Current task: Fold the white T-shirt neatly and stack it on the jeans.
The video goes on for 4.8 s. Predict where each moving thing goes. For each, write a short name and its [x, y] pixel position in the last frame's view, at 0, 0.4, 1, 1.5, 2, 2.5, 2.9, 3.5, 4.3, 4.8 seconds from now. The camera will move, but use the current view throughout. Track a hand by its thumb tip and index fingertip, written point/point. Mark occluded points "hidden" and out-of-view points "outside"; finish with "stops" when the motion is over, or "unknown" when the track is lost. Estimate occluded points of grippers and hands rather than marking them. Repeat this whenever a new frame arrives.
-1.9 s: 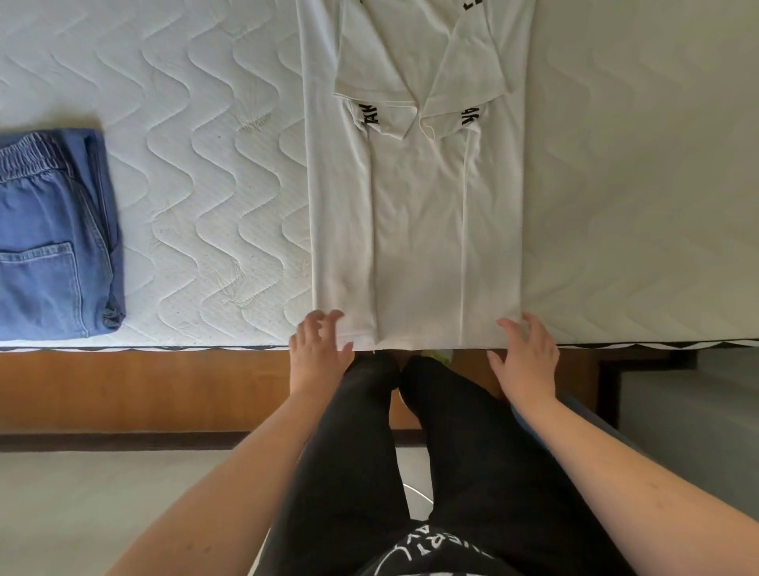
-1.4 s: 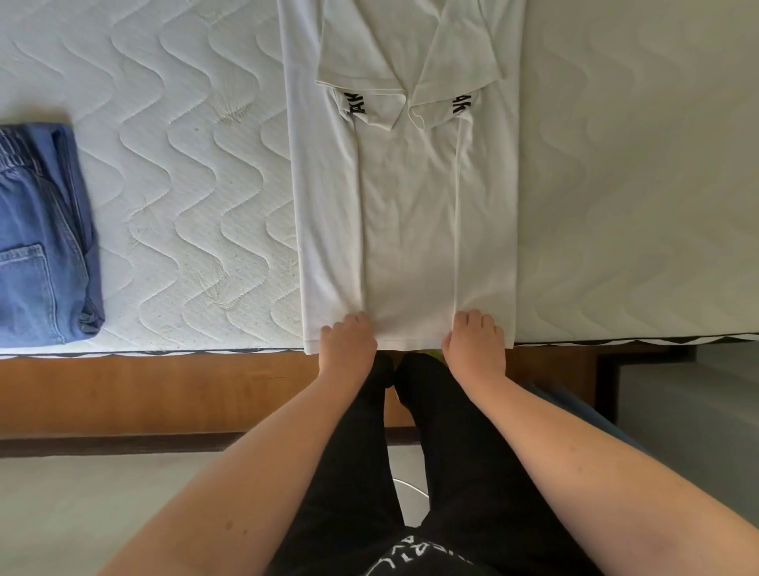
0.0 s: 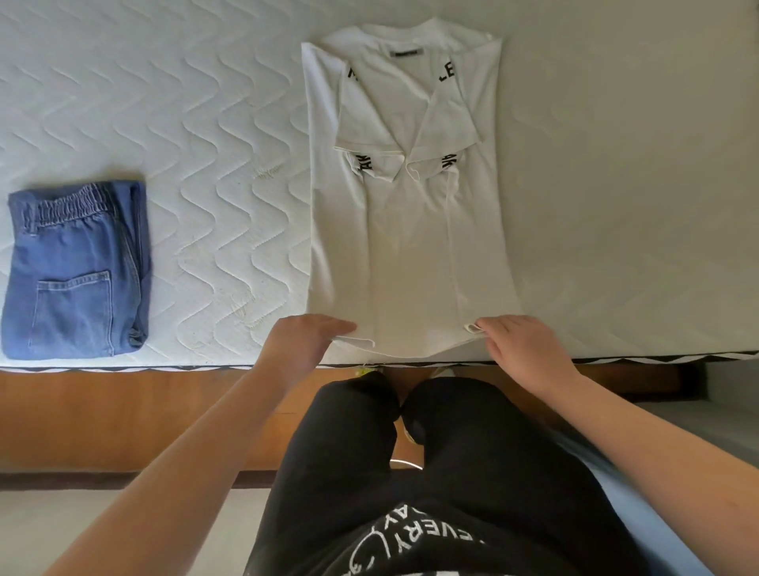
white T-shirt with black lettering: [408, 190] [422, 247] [420, 256] [387, 169] [402, 173] [402, 211] [403, 205] [404, 210] outside [385, 131]
left hand: [326, 332]/[351, 321] [346, 389]/[355, 371] [316, 333]/[333, 329] [295, 208]/[322, 213] [323, 134]/[337, 133] [341, 128]/[354, 127] [337, 127]/[353, 125] [357, 138]/[348, 132] outside [358, 254]/[356, 217]
right hand: [490, 345]/[482, 322] [525, 396]/[530, 377] [548, 332]/[546, 329] [512, 195]/[502, 190] [471, 122]/[467, 125] [452, 122]/[452, 122] [452, 123]/[450, 123] [444, 138]/[452, 124] outside [465, 227]/[455, 190]

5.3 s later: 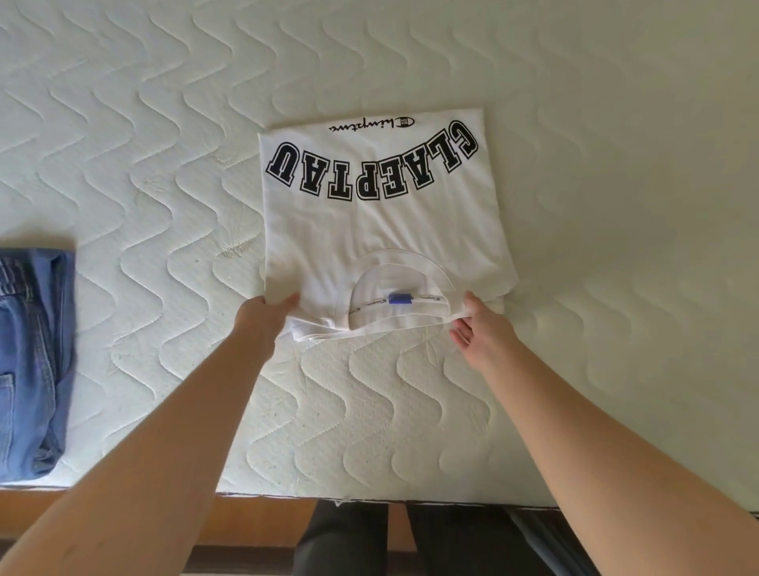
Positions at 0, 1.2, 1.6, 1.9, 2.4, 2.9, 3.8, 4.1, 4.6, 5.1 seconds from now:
white T-shirt with black lettering: [385, 223] [491, 293] [505, 305] [505, 305] [495, 325] [485, 323] [510, 335] [596, 360] outside hidden
left hand: [298, 293]/[286, 304] [508, 405]/[486, 399] [514, 462]/[495, 461] [540, 363]/[544, 368] [588, 295]/[600, 298] [568, 302]/[573, 283] [586, 292]/[584, 287] [620, 261]/[611, 253] [484, 473]/[421, 425] unknown
right hand: [462, 295]/[459, 305] [597, 316]/[597, 315] [574, 375]/[558, 376] [547, 402]/[536, 407] [493, 416]/[494, 456] [471, 403]/[470, 413] [539, 409]/[529, 406] [657, 415]/[640, 406] outside unknown

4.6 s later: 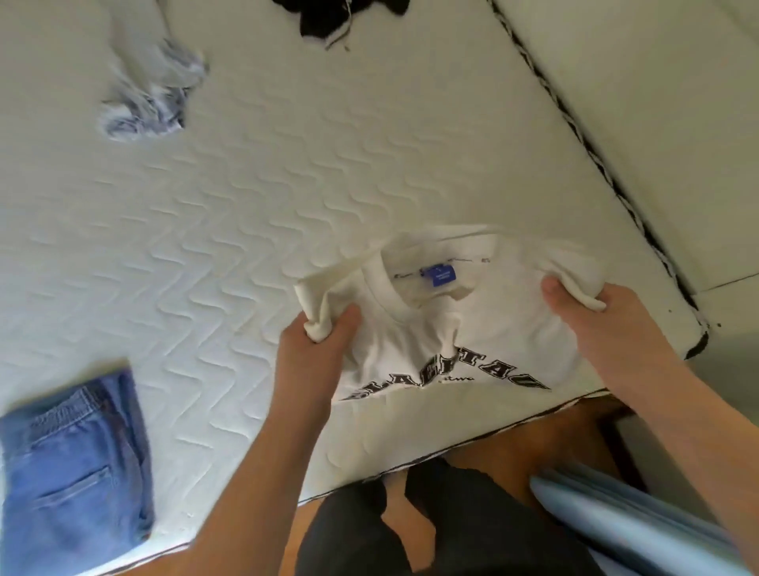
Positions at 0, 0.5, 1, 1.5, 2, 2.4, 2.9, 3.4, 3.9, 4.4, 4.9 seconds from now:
white T-shirt with black lettering: [445, 321] [366, 419] outside outside hidden hidden hidden hidden hidden hidden hidden
left hand: [358, 309]/[348, 320] [92, 514]/[131, 486] unknown
right hand: [547, 272]/[545, 311] [558, 291]/[527, 321] outside/[162, 470] outside unknown

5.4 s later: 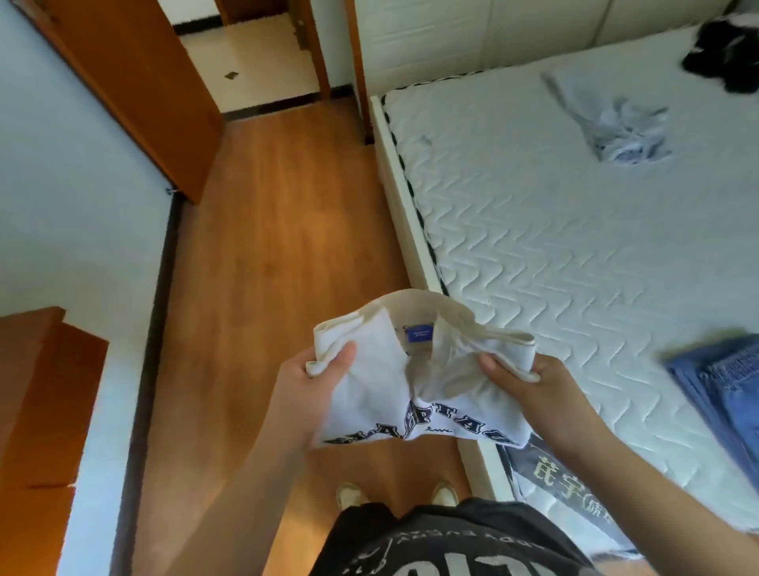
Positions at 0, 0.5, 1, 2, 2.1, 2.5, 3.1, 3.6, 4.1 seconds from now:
white T-shirt with black lettering: [421, 378] [459, 332] [534, 421] [634, 442] [636, 441] [614, 445] stops
left hand: [354, 342]/[354, 343] [431, 273]/[434, 272] [542, 338]/[541, 343] [642, 379]/[638, 378] [648, 377]/[646, 376] [653, 376]/[652, 371] [647, 362]/[650, 355] [593, 376]/[589, 372] [540, 371]/[531, 375]
right hand: [481, 359]/[479, 379] [530, 347]/[519, 357] [609, 492]/[588, 494] [705, 494]/[702, 493] [715, 489]/[705, 492] [719, 503]/[729, 511] [728, 505]/[739, 507] [674, 526]/[661, 540] [610, 535]/[596, 548]

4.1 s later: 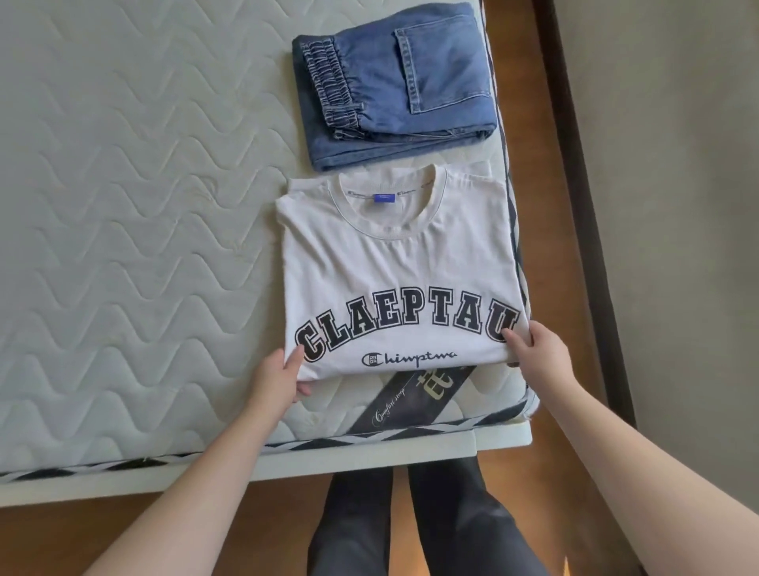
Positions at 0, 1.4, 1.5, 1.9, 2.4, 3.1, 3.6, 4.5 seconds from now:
left hand: [297, 348]/[302, 362] [347, 237]/[321, 209] [348, 236]/[324, 206] [348, 240]/[325, 205] [344, 229]/[322, 202] [327, 223]/[308, 194] [357, 350]/[337, 318] outside/[236, 501]
right hand: [504, 329]/[515, 346] [426, 234]/[450, 202] [425, 228]/[450, 195] [426, 231]/[446, 197] [426, 228]/[448, 194] [470, 226]/[488, 195] [448, 348]/[456, 310] [476, 548]/[472, 478]

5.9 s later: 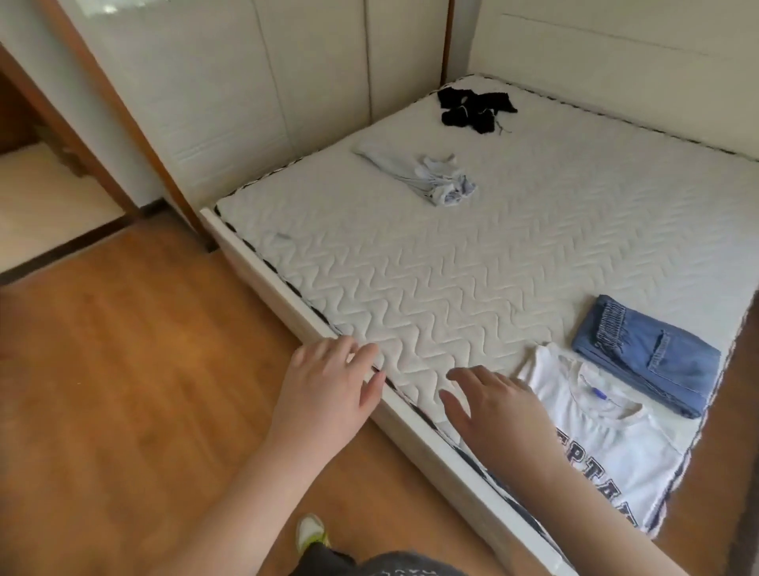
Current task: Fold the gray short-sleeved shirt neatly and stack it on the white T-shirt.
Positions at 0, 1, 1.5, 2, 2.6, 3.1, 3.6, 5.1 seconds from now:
left hand: [376, 371]/[368, 356] [74, 274]/[73, 260] [4, 215]/outside outside [46, 91]/[55, 95] [82, 83]/[95, 86] [130, 70]/[141, 68] [323, 52]/[336, 53]
right hand: [446, 396]/[454, 388] [110, 252]/[130, 248] [31, 195]/[42, 195] [16, 149]/[27, 146] [76, 102]/[89, 101] [102, 90]/[118, 92] [148, 75]/[161, 75] [321, 66]/[336, 68]

